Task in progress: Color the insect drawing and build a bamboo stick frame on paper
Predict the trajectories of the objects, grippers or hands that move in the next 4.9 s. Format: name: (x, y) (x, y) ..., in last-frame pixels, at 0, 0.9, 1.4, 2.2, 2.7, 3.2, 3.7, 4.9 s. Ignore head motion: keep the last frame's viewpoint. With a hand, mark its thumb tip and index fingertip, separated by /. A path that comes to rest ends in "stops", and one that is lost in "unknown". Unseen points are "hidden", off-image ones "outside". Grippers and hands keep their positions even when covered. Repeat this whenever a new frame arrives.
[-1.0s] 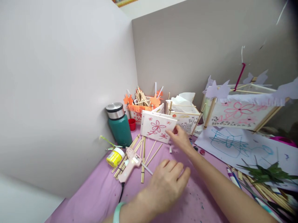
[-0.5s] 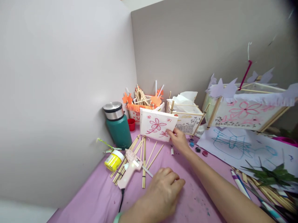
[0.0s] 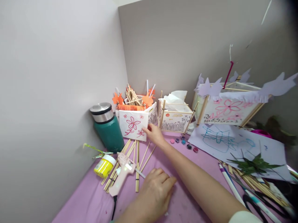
yellow jar with white lid: (105, 166) (105, 166) (104, 169) (82, 186) stops
pink hot glue gun: (123, 172) (126, 167) (125, 175) (123, 178) (122, 177) (118, 183) (121, 206) (121, 206)
bunch of short bamboo sticks: (133, 151) (133, 151) (133, 151) (133, 151) (133, 151) (133, 151) hidden (134, 143)
left hand: (170, 188)/(178, 183) (124, 171)/(123, 169) (118, 181)/(115, 177) (87, 188)/(72, 178) (116, 187)/(115, 182) (109, 185)/(112, 170) unknown
right hand: (144, 128)/(145, 129) (150, 164)/(145, 166) (150, 168)/(146, 167) (150, 167)/(145, 166) (150, 177)/(146, 175) (151, 179)/(147, 179) (186, 184)/(180, 182) (147, 168)/(146, 167)

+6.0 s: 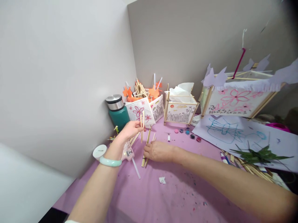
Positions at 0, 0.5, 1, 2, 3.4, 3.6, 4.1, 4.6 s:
bunch of short bamboo sticks: (142, 125) (144, 127) (158, 140) (172, 145) (174, 148) (173, 149) (177, 148) (158, 138)
white marker with purple band: (224, 159) (224, 159) (224, 159) (224, 159) (224, 159) (232, 164) (196, 153) (168, 140)
small white marker cap: (169, 138) (169, 138) (169, 138) (169, 138) (169, 138) (169, 138) (169, 138) (177, 140)
left hand: (144, 129)/(146, 129) (147, 133)/(148, 131) (158, 146)/(160, 150) (114, 159)/(117, 155) (184, 154)/(183, 154) (185, 153)/(184, 155) (191, 154)/(188, 156) (168, 137)/(170, 142)
right hand: (147, 155)/(149, 156) (157, 137)/(155, 140) (156, 141)/(156, 145) (169, 145)/(169, 148) (232, 170)/(234, 169) (234, 174)/(234, 171) (197, 163)/(193, 159) (167, 138)/(168, 137)

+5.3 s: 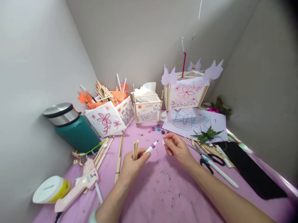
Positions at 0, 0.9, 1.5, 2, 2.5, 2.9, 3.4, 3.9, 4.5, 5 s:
bunch of short bamboo sticks: (136, 151) (141, 155) (140, 159) stops
white marker with purple band: (150, 149) (153, 154) (154, 154) (164, 159) (170, 162) stops
small white marker cap: (163, 142) (159, 148) (159, 148) (164, 141) (167, 147) stops
green artificial leaf sprig: (207, 136) (207, 136) (207, 136) (207, 136) (207, 136) (200, 136) (183, 162) stops
lilac paper with blue insect drawing: (195, 123) (195, 123) (195, 123) (195, 123) (195, 123) (195, 123) (192, 123) (223, 114) outside (252, 103)
left hand: (150, 152)/(151, 150) (155, 156)/(157, 156) (154, 154)/(156, 160) (150, 149)/(154, 156) (150, 151)/(154, 158) (151, 152)/(154, 159) stops
right hand: (165, 139)/(165, 140) (160, 144)/(159, 147) (158, 145)/(159, 150) (161, 139)/(167, 149) (213, 129)/(221, 128) (209, 133)/(210, 136) (215, 128)/(218, 127) unknown

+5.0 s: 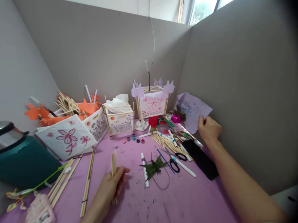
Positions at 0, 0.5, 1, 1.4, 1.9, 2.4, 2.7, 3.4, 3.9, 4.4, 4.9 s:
bunch of short bamboo sticks: (114, 173) (115, 171) (116, 169) (118, 168) (118, 167) (118, 168) (118, 168) (118, 168) (114, 169) stops
white marker with purple band: (145, 170) (145, 170) (145, 170) (145, 170) (145, 170) (145, 170) (145, 170) (158, 133) (170, 137) stops
small white marker cap: (142, 155) (142, 155) (142, 155) (142, 155) (142, 155) (142, 155) (142, 155) (155, 128) hidden hidden hidden
green artificial leaf sprig: (155, 167) (155, 167) (151, 168) (149, 169) (152, 164) (168, 122) stops
white marker with dusty pink band: (145, 135) (145, 135) (145, 135) (145, 135) (145, 135) (145, 135) (145, 135) (145, 135) (145, 135) (142, 137) (154, 169)
right hand: (202, 117)/(204, 121) (196, 127)/(204, 130) (157, 167)/(158, 163) (154, 166)/(151, 157) (157, 159)/(152, 156) (173, 123)/(171, 120) (168, 121)/(170, 121) (160, 138)/(164, 139) (155, 143)/(153, 143) (147, 134)/(145, 134) (152, 160)/(154, 162)

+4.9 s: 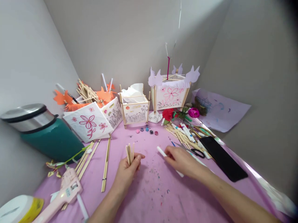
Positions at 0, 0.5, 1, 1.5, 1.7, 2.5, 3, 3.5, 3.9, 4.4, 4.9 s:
bunch of short bamboo sticks: (130, 155) (132, 154) (132, 154) (133, 154) (133, 153) (134, 156) (124, 150) (128, 151) (127, 151) (132, 154) (154, 189)
white marker with dusty pink band: (169, 161) (165, 171) (165, 171) (165, 171) (165, 171) (165, 171) (165, 171) (165, 171) (165, 171) (175, 132) (188, 131)
black-handled scissors: (192, 152) (192, 152) (192, 152) (192, 152) (191, 155) (145, 160) (127, 155) (129, 156) (130, 155) (131, 157) (129, 157)
thin blue paintbrush: (173, 144) (172, 150) (177, 158) (177, 158) (177, 158) (177, 158) (170, 148) hidden hidden hidden hidden
white marker with teal band: (197, 159) (196, 158) (195, 156) (218, 181) (221, 185) (221, 185) (221, 185) (221, 185) (221, 185) (221, 185) hidden
left hand: (142, 154)/(144, 158) (143, 155)/(144, 158) (143, 156)/(144, 158) (144, 156)/(144, 158) (143, 156)/(144, 158) (147, 158)/(149, 156) (129, 153)/(127, 163) (129, 155)/(129, 159) (128, 155)/(128, 155) (129, 157)/(130, 151) (153, 190)/(158, 194)
right hand: (167, 152)/(169, 154) (183, 157)/(184, 161) (196, 155)/(196, 156) (195, 158)/(198, 162) (190, 154)/(192, 158) (146, 164)/(145, 166) (177, 151)/(177, 153) unknown

